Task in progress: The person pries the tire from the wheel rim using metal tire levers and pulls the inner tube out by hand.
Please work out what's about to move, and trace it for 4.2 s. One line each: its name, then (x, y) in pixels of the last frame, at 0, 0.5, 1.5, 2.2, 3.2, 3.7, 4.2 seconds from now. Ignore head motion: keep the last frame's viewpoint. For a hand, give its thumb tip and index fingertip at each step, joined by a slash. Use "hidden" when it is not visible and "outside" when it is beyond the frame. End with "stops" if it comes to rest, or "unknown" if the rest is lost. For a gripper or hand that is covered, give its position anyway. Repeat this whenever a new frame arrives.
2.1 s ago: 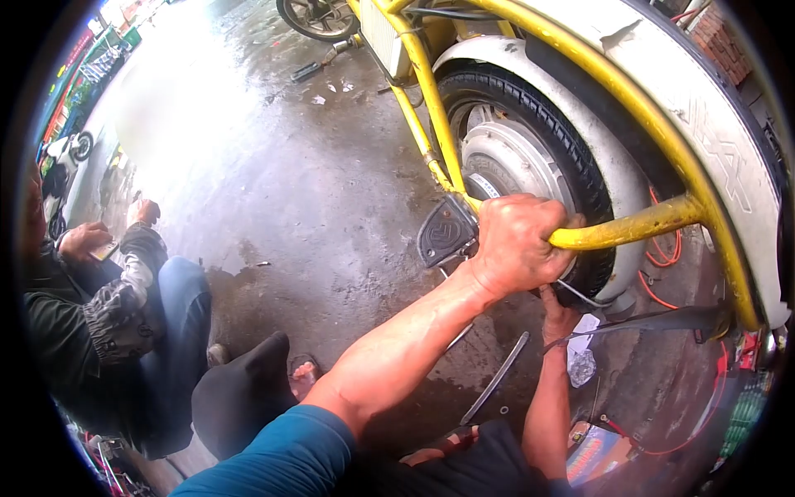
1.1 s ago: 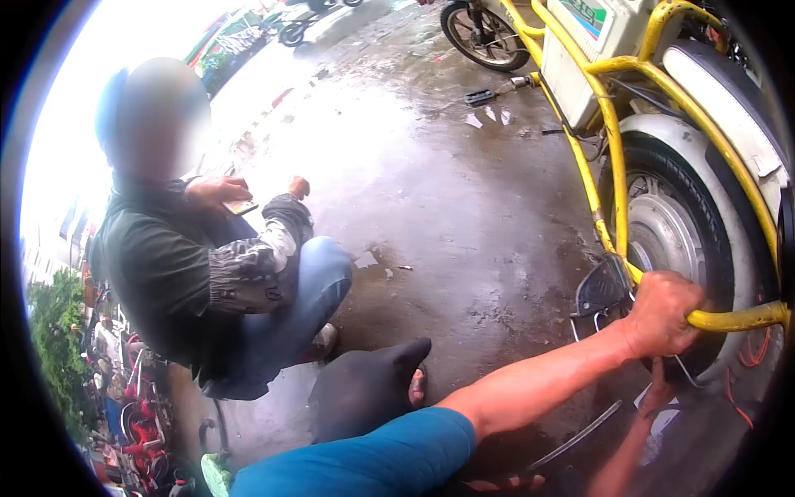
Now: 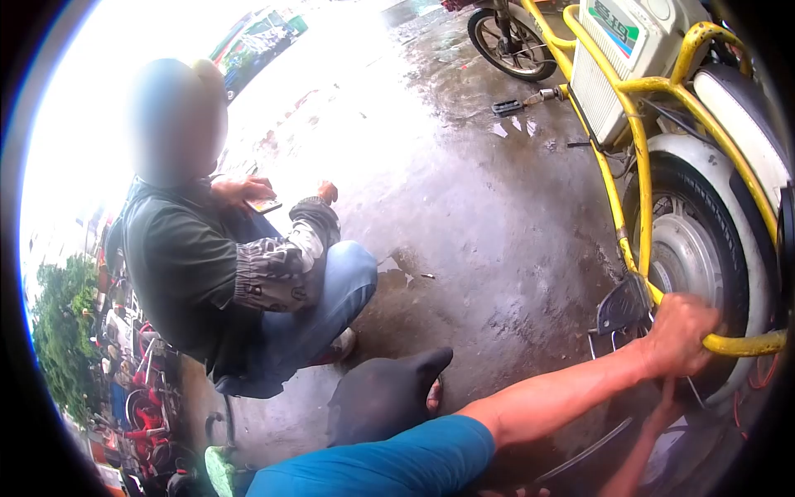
scooter rear wheel with black tire: (683, 258) (693, 274) (704, 290) (703, 289) (702, 284) stops
left hand: (708, 341)/(704, 332) (658, 377)/(667, 348) (634, 381)/(655, 351) (628, 373)/(645, 356) (632, 363)/(642, 348) (639, 374)/(641, 367) (629, 369)/(635, 359)
right hand: (673, 375)/(674, 370) (670, 376)/(673, 373) (676, 357)/(693, 370) (670, 370)/(686, 389) (674, 364)/(691, 382) (662, 359)/(685, 371) (670, 371)/(692, 380)

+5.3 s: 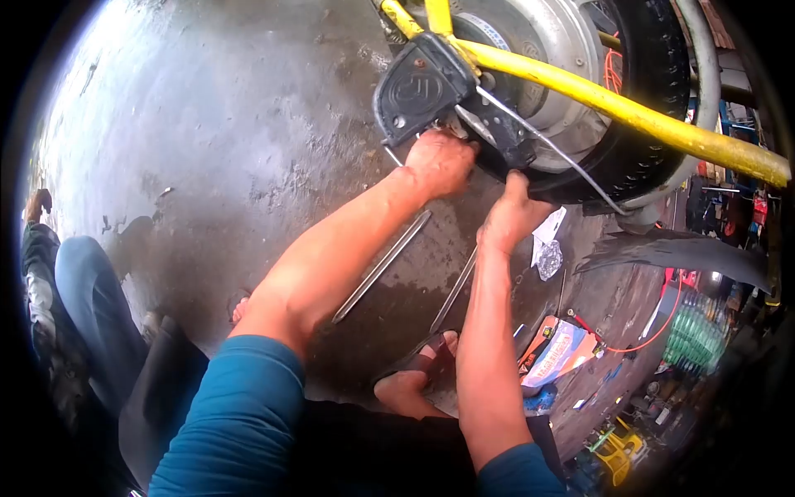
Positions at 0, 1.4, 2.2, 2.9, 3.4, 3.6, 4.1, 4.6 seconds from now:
left hand: (462, 166)/(462, 157) (460, 148)/(461, 131) (461, 158)/(463, 132) (486, 189)/(488, 171) (473, 173)/(473, 154) (492, 189)/(497, 165) (466, 160)/(470, 130) (460, 169)/(458, 145)
right hand: (522, 169)/(546, 164) (553, 148)/(574, 172) (536, 154)/(562, 183) (504, 161)/(530, 151) (530, 161)/(563, 166) (522, 171)/(553, 164) (517, 151)/(546, 167) (513, 172)/(544, 158)

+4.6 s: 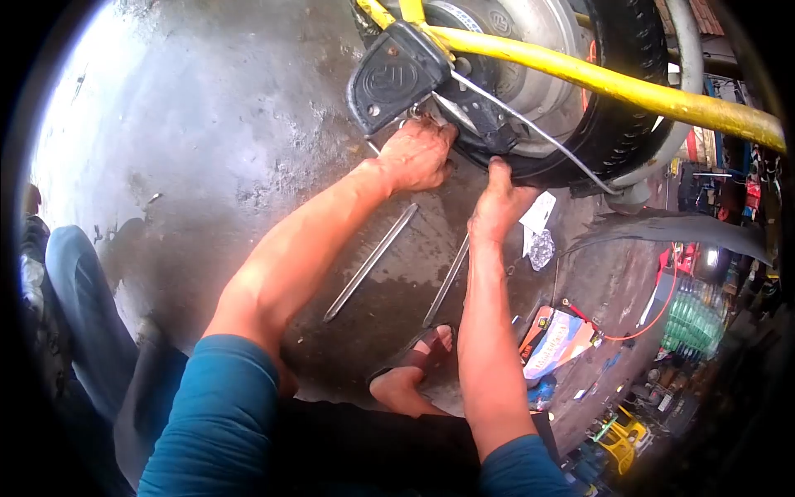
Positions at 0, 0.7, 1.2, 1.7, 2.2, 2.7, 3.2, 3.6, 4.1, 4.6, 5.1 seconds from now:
scooter rear wheel with black tire: (528, 37) (521, 34) (524, 35) (529, 36) (521, 34) (516, 32) (518, 31) (513, 32) stops
black rubber inner tube: hidden hidden hidden hidden hidden hidden (465, 150) (476, 164) (455, 135) (450, 128) (451, 176)
left hand: (444, 160)/(441, 135) (458, 146)/(453, 127) (450, 147)/(453, 138) (453, 164)/(467, 135) (450, 164)/(461, 145) (480, 148)/(470, 142) (470, 163)/(454, 160) (477, 206)/(465, 178) (482, 172)/(477, 158) (443, 144)/(446, 122) (412, 185)/(430, 171)
right hand: (497, 159)/(528, 144) (481, 156)/(502, 137) (472, 152)/(487, 132) (473, 143)/(493, 133) (503, 147)/(533, 156) (496, 160)/(527, 155) (496, 162)/(527, 151) (511, 176)/(539, 160) (543, 165)/(551, 165) (518, 132)/(540, 163) (499, 155)/(535, 149)

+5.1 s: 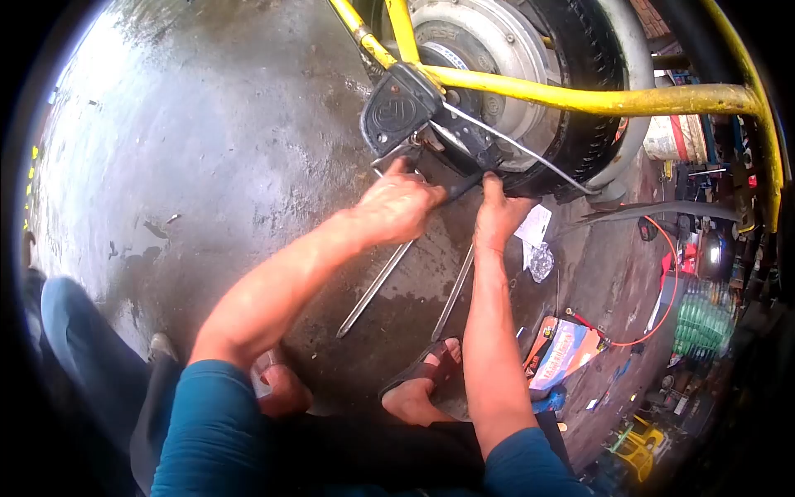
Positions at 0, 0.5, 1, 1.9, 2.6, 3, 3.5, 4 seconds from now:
black rubber inner tube: (450, 194) (470, 178) (452, 204) (455, 180) (446, 160) (439, 177) (445, 160) (445, 169)
left hand: (415, 204)/(431, 191) (484, 195)/(463, 151) (439, 228)/(424, 216) (450, 189)/(452, 174) (452, 174)/(434, 147) (421, 199)/(415, 197) (454, 177)/(440, 146) (426, 197)/(446, 167)
right hand: (491, 172)/(523, 165) (501, 185)/(528, 165) (501, 192)/(510, 181) (524, 148)/(548, 167) (495, 168)/(526, 159) (459, 172)/(471, 163) (517, 153)/(545, 171) (495, 171)/(513, 157)

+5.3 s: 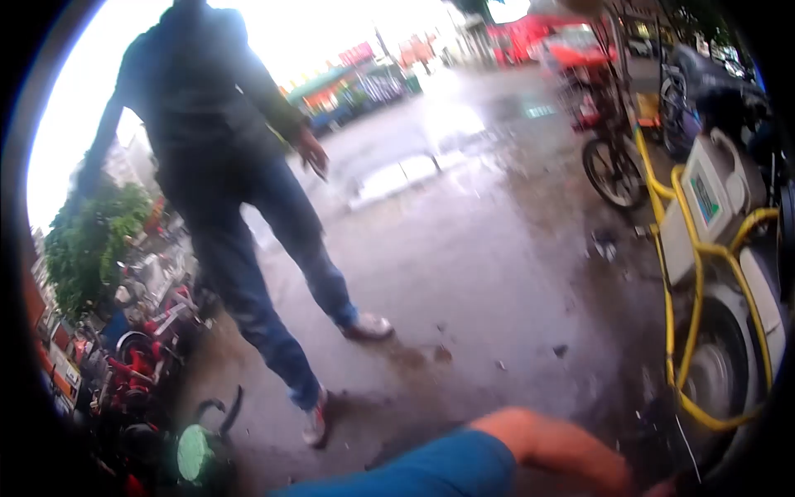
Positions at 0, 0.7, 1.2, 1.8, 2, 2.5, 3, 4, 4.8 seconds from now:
scooter rear wheel with black tire: (711, 373) (720, 380) (713, 394) stops
black rubber inner tube: hidden hidden (648, 449) (625, 455) (627, 453) (642, 465) (622, 466) (626, 475) (635, 453)
right hand: (680, 445)/(692, 456) (684, 461)/(691, 471) (684, 464)/(694, 478) (686, 460)/(697, 469) (683, 466)/(691, 479) (669, 480)/(679, 476) (684, 473)/(695, 473) (648, 481)/(648, 489) (649, 463)/(646, 455)

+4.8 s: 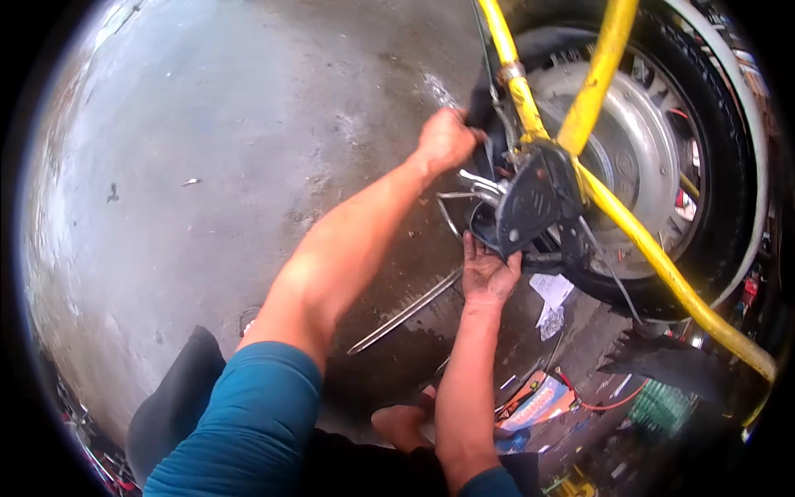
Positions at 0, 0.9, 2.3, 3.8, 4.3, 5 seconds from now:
black rubber inner tube: (484, 230) (536, 222) (514, 312) (446, 214) (500, 310) (464, 272)
left hand: (483, 136)/(479, 126) (535, 275)/(553, 242) (493, 318)/(499, 307) (496, 238)/(495, 228) (471, 326)/(480, 311) (489, 150)/(482, 131)
right hand: (517, 241)/(503, 227) (611, 258)/(612, 262) (580, 274)/(601, 270) (587, 260)/(602, 282) (585, 263)/(602, 274) (491, 248)/(492, 245)

